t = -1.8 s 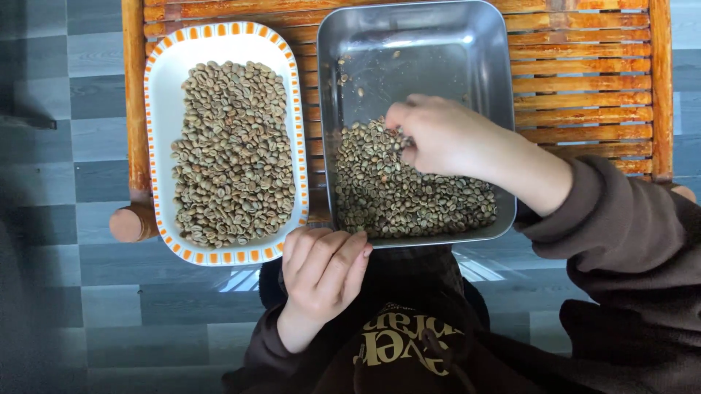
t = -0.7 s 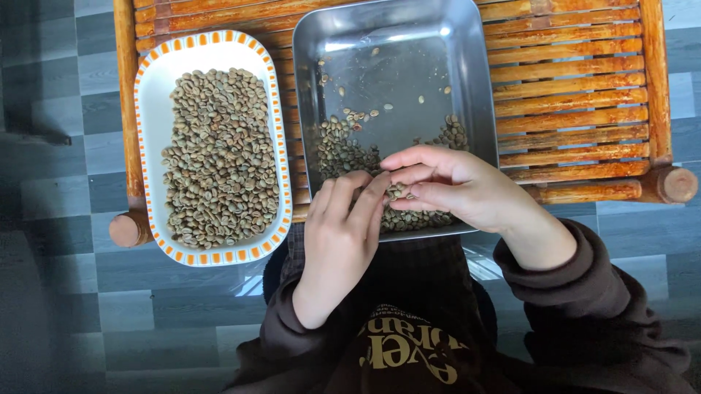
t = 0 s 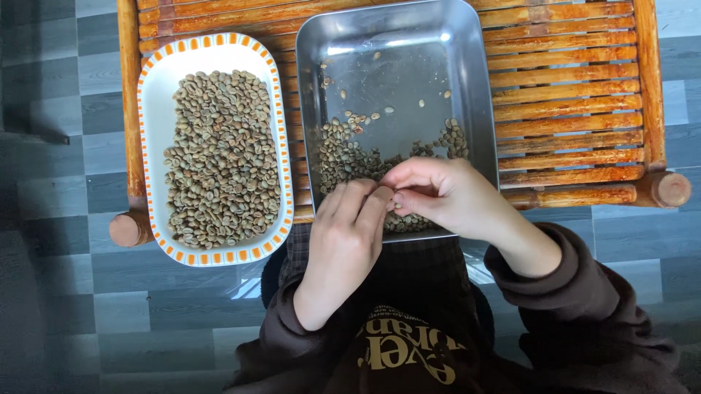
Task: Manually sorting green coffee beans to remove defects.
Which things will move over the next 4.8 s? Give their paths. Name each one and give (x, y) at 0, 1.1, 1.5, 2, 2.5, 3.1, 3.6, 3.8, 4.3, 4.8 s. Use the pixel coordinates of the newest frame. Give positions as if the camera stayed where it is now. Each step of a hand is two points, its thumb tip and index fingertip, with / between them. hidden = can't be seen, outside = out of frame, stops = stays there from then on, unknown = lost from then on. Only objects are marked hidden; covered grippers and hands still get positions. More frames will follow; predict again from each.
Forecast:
left hand: (388, 196)/(392, 193) (381, 201)/(384, 193) (382, 201)/(384, 195) (368, 210)/(364, 209) (281, 186)/(268, 184) (318, 190)/(318, 190) (318, 189)/(319, 187) (318, 189)/(321, 187) (332, 192)/(332, 190) (347, 196)/(345, 194)
right hand: (399, 200)/(383, 186) (387, 202)/(381, 186) (391, 203)/(381, 190) (395, 194)/(386, 186) (412, 176)/(407, 177) (418, 179)/(412, 181) (406, 171)/(394, 173) (390, 174)/(371, 171) (385, 181)/(374, 179) (433, 154)/(432, 158)

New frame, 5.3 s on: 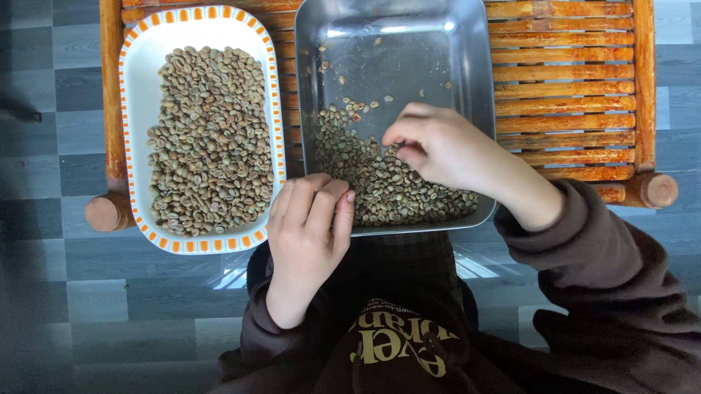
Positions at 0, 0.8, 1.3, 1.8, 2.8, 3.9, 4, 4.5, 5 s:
left hand: (351, 188)/(349, 188) (365, 193)/(362, 185) (386, 193)/(393, 185) (293, 187)/(297, 186) (306, 180)/(305, 176) (378, 180)/(378, 179) (379, 181)/(377, 178) (370, 184)/(378, 174) (379, 188)/(377, 183)
right hand: (402, 151)/(389, 148) (400, 169)/(392, 165) (393, 190)/(389, 193) (407, 151)/(391, 154) (377, 155)/(366, 158) (390, 178)/(368, 157) (388, 177)/(370, 157) (390, 174)/(371, 156) (377, 194)/(362, 167)

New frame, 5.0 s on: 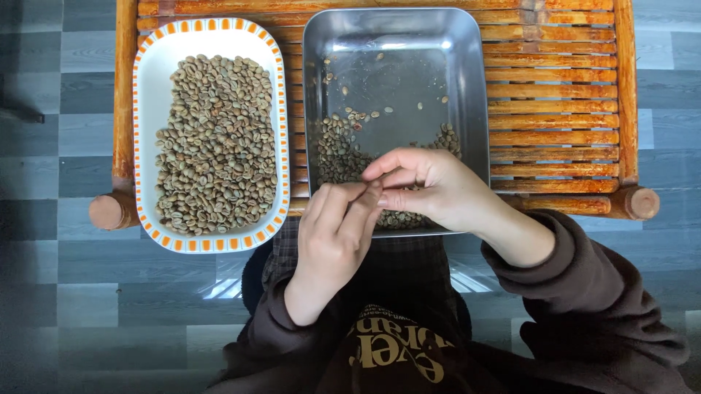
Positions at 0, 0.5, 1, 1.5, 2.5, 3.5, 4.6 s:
left hand: (384, 197)/(382, 192) (347, 198)/(337, 194) (310, 183)/(301, 180) (285, 179)/(283, 172) (379, 201)/(375, 184) (285, 161)/(280, 158) (292, 167)/(293, 159)
right hand: (381, 203)/(366, 177) (390, 186)/(371, 181) (377, 156)/(353, 157) (382, 167)/(354, 176) (406, 201)/(401, 199) (421, 190)/(410, 195) (418, 144)/(376, 158)

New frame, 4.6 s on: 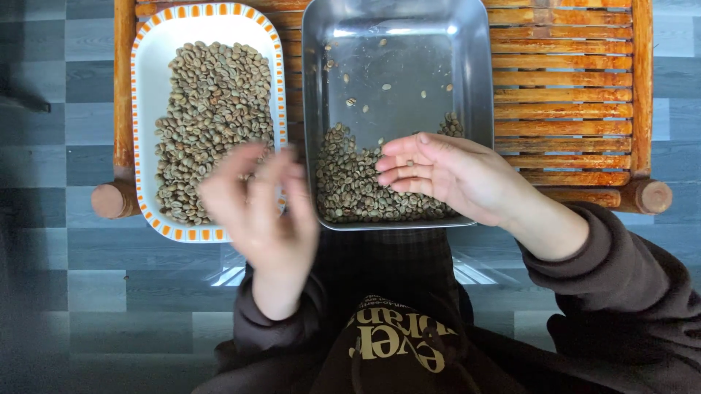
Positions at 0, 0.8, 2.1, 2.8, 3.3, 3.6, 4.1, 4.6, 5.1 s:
left hand: (293, 160)/(294, 152) (331, 174)/(340, 151) (383, 196)/(383, 170) (349, 175)/(350, 171) (356, 176)/(354, 174) (360, 174)/(358, 173) (362, 178)/(363, 173) (389, 182)/(394, 180) (383, 182)/(388, 176)
right hand: (421, 135)/(379, 149) (417, 168)/(408, 166) (419, 202)/(416, 198) (393, 183)/(380, 173) (410, 162)/(398, 167) (378, 200)/(372, 184) (410, 153)/(381, 160) (408, 176)/(382, 165) (409, 160)/(385, 127)

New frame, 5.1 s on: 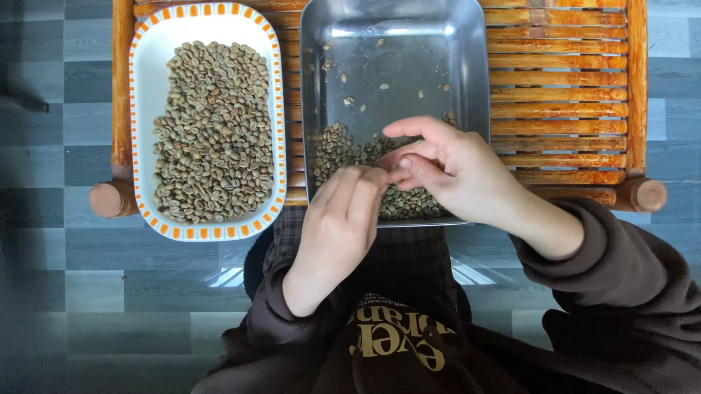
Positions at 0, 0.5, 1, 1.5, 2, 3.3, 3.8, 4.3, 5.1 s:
left hand: (383, 181)/(389, 176) (367, 177)/(371, 167) (303, 176)/(302, 162) (265, 171)/(256, 157) (306, 167)/(304, 158) (374, 193)/(383, 189) (358, 174)/(353, 170) (352, 172)/(348, 174) (348, 174)/(344, 174)
right hand: (409, 160)/(385, 127) (380, 163)/(361, 118) (363, 154)/(334, 111) (366, 129)/(340, 146) (458, 159)/(414, 173) (419, 182)/(410, 189) (436, 153)/(435, 165) (415, 187)/(416, 182) (406, 175)/(402, 174)

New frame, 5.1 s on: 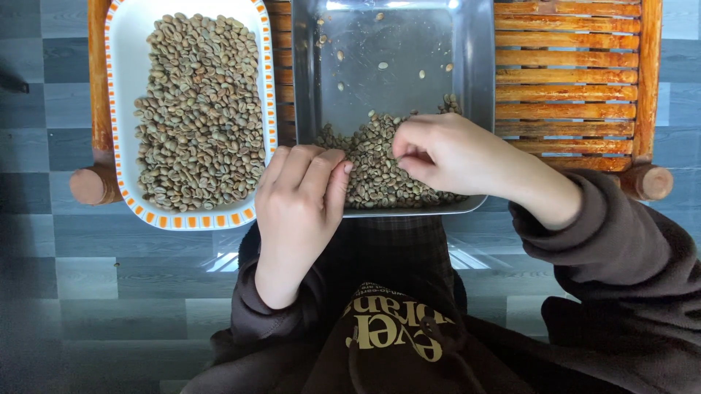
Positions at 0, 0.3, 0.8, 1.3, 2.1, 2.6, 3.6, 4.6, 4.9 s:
left hand: (348, 160)/(343, 160) (364, 159)/(363, 153) (355, 160)/(356, 155) (377, 169)/(375, 166) (223, 145)/(224, 133) (377, 161)/(372, 149) (365, 161)/(378, 138) (406, 180)/(396, 164) (397, 179)/(394, 172)
right hand: (407, 161)/(404, 161) (408, 152)/(399, 158) (385, 170)/(387, 169) (411, 158)/(405, 154) (438, 174)/(441, 174) (429, 175)/(432, 178) (429, 190)/(420, 183) (415, 185)/(419, 179) (440, 163)/(435, 170)

